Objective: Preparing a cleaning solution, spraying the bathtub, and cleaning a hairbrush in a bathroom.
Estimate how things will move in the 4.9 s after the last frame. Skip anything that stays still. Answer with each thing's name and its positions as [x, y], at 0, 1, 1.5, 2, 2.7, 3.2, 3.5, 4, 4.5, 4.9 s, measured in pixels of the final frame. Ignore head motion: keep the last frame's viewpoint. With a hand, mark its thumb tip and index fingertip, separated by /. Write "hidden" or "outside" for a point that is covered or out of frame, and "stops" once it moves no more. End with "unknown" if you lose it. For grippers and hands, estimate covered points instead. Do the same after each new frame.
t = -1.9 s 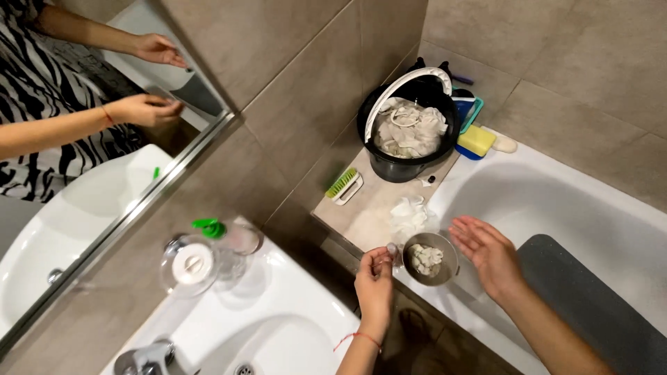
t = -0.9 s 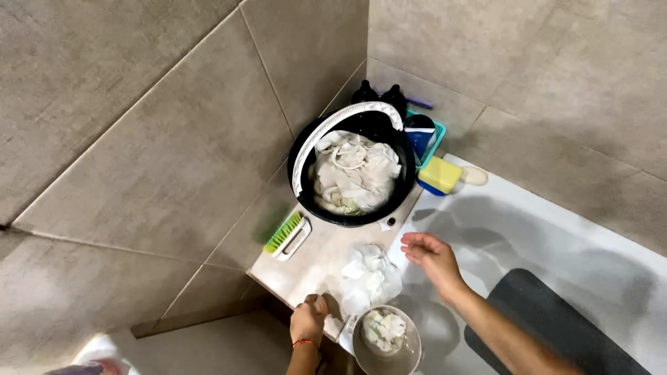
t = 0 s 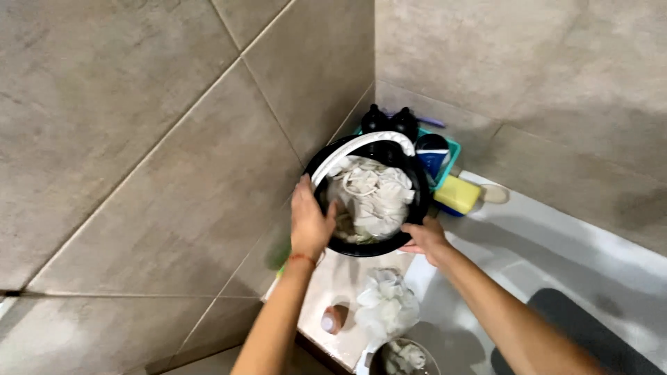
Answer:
black bucket with white handle and cloths: [367, 198] [363, 219] [369, 225] [369, 219] [368, 221] [371, 213] stops
translucent plastic jug with white cloth: [404, 360] [404, 360] [404, 360] [408, 356] [299, 340] [260, 279] [268, 287] [300, 289] stops
left hand: [331, 198]/[305, 176] [348, 211]/[343, 221] [350, 215]/[344, 228] [352, 219]/[349, 227] [317, 242]/[311, 229] [269, 273]/[270, 262] [288, 291]/[289, 280] [401, 353]/[404, 344] outside outside
right hand: [402, 226]/[404, 225] [411, 233]/[414, 235] [419, 239]/[421, 241] [423, 346]/[418, 320] [330, 329]/[326, 324] [289, 288]/[291, 286] [308, 313]/[308, 304] outside/[459, 366] outside outside

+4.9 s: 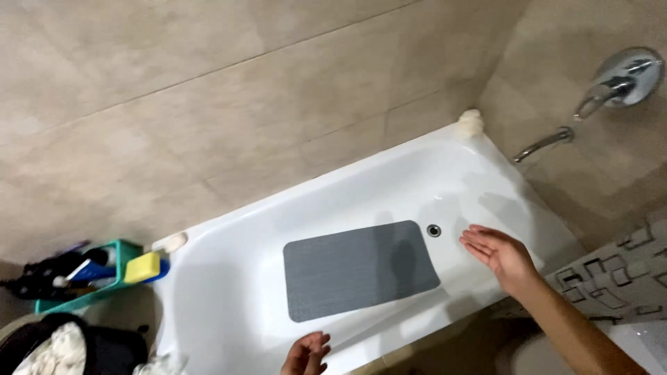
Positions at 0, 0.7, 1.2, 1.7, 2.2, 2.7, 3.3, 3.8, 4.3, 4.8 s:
cream mesh bath pouf: [470, 125] [470, 125] [470, 125] [473, 110] [436, 114] [446, 51] [306, 156] [88, 279] outside outside
left hand: [317, 342]/[317, 339] [384, 97]/[387, 59] [319, 59]/[315, 1] [318, 69]/[310, 20] [340, 56]/[342, 2] [405, 136]/[394, 145] [315, 189]/[320, 198] [33, 234]/[48, 237] outside outside
right hand: [483, 232]/[471, 229] [494, 159]/[486, 158] [455, 158]/[450, 148] [474, 134]/[477, 130] [441, 137]/[439, 135] [425, 86]/[420, 85] [308, 138]/[300, 136] [127, 204]/[124, 202] outside outside

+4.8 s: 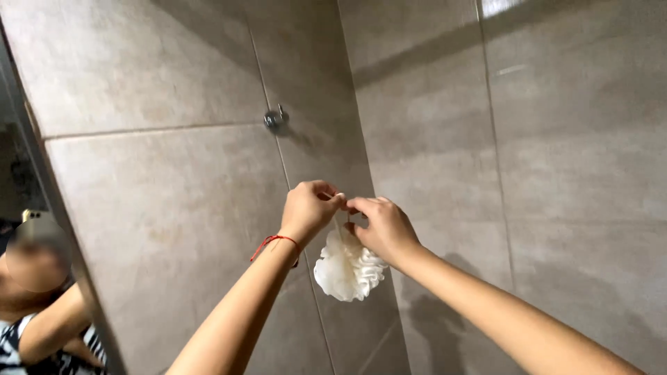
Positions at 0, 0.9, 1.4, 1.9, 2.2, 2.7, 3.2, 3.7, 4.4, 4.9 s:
cream mesh bath pouf: [349, 266] [334, 167] hidden hidden hidden hidden hidden hidden hidden hidden
left hand: [340, 195]/[336, 196] [321, 122]/[311, 117] outside outside outside outside outside outside outside outside
right hand: [350, 224]/[348, 205] [342, 134]/[343, 130] outside outside outside outside outside outside outside outside

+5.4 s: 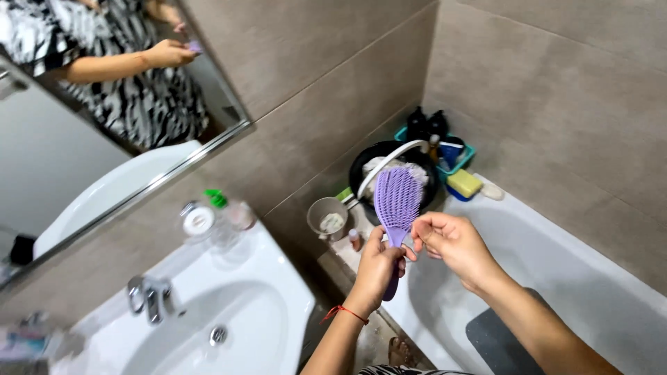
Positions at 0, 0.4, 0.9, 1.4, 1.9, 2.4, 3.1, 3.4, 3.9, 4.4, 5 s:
purple hairbrush: [397, 211] [211, 339] outside outside outside outside outside outside outside outside outside
left hand: [401, 249]/[400, 231] [266, 311]/[274, 304] outside outside outside outside outside outside outside outside outside
right hand: [417, 225]/[410, 234] [303, 339]/[304, 351] outside outside outside outside outside outside outside outside outside

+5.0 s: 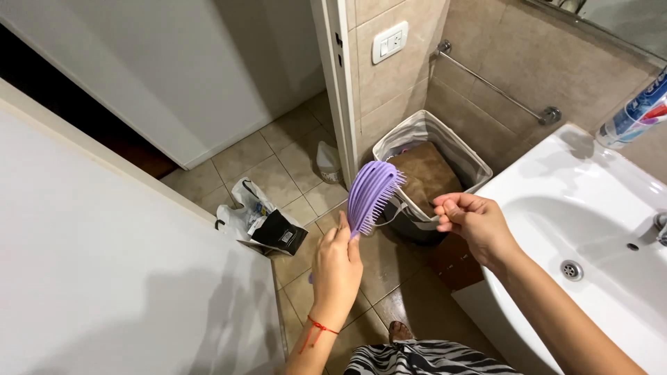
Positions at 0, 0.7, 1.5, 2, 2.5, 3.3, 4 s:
purple hairbrush: [370, 201] [368, 207] [359, 213] [339, 205] [359, 212] [347, 217] [308, 208]
left hand: [355, 236]/[344, 214] [359, 243]/[357, 250] [359, 245]/[371, 241] [369, 243]/[363, 230] [368, 258]/[371, 248] [380, 237]/[371, 240] [344, 228]/[345, 228]
right hand: [447, 202]/[437, 202] [367, 227]/[372, 226] [432, 199]/[426, 196] [394, 218]/[386, 227] [374, 254]/[362, 252] [373, 239]/[369, 200] [436, 223]/[431, 211]

